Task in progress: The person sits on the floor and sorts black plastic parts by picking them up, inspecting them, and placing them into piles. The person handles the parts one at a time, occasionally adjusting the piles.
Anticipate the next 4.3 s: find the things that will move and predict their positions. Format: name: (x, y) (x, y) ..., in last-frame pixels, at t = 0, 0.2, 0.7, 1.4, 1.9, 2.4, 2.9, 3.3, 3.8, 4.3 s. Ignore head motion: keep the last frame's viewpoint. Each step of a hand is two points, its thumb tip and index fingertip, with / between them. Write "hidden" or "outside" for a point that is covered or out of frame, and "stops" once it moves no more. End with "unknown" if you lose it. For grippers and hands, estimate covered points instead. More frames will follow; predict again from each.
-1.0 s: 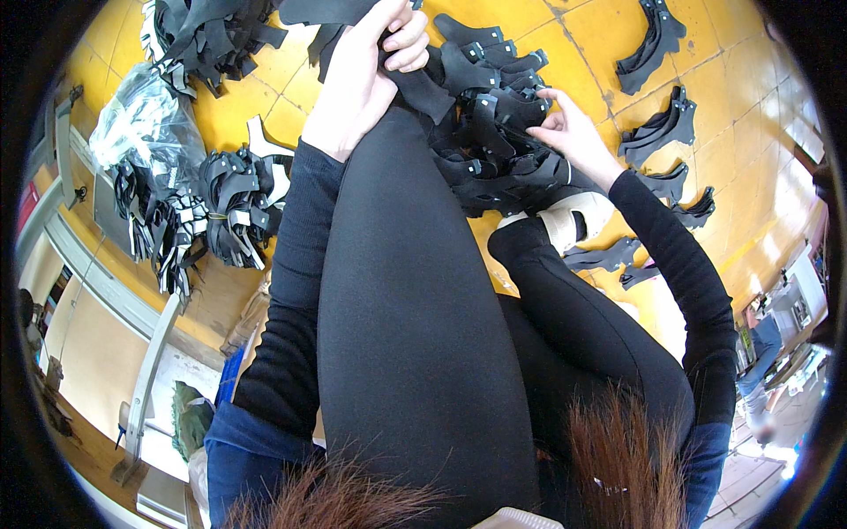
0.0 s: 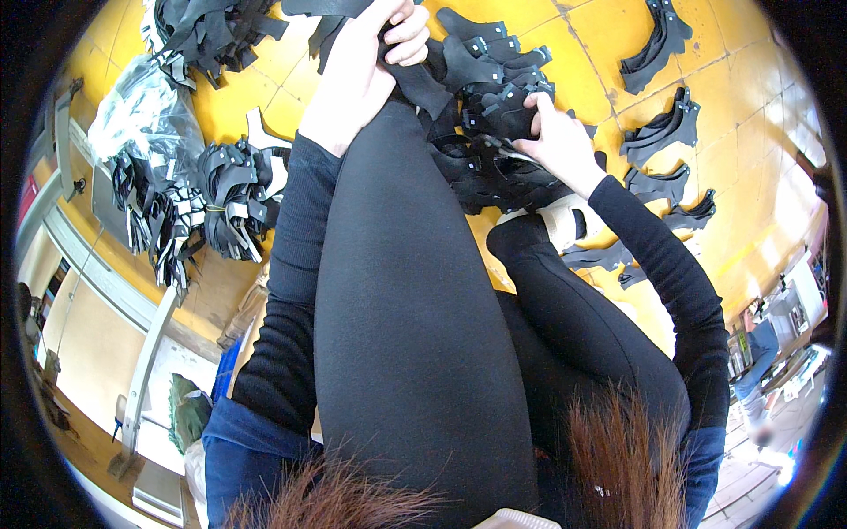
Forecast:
stack of black cut pieces: (351, 13) (348, 13) (338, 9) outside outside outside stops
black cut piece with white underside: hidden hidden (517, 144) (510, 130) (517, 143) (626, 122) (644, 192) (650, 234) (652, 269) (652, 269)
left hand: outside/(395, 20) outside/(393, 20) outside/(386, 23) (427, 19)/(415, 45) (413, 16)/(389, 50) (387, 12)/(367, 45) (385, 8)/(364, 40) (386, 11)/(367, 48) (394, 7)/(370, 53) outside/(373, 49)
right hand: (521, 142)/(525, 97) (522, 150)/(527, 90) (541, 131)/(535, 112) (550, 144)/(546, 136) (553, 150)/(554, 117) (652, 174)/(660, 156) (682, 243)/(686, 237) (703, 226)/(715, 223) (570, 120)/(570, 112) (542, 144)/(541, 133)

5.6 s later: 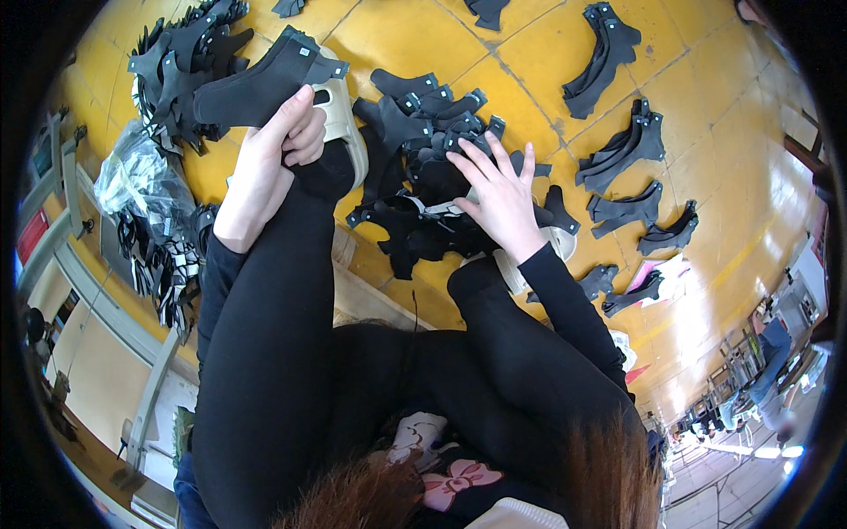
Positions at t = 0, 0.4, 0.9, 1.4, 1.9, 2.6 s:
stack of black cut pieces: (262, 83) (263, 83) (264, 83) (264, 84) (264, 85) (242, 90)
right hand: (460, 198)/(457, 160) (468, 195)/(473, 181) (486, 159)/(489, 128) (473, 177)/(476, 128) (473, 179)/(471, 138) (441, 191)/(443, 191)

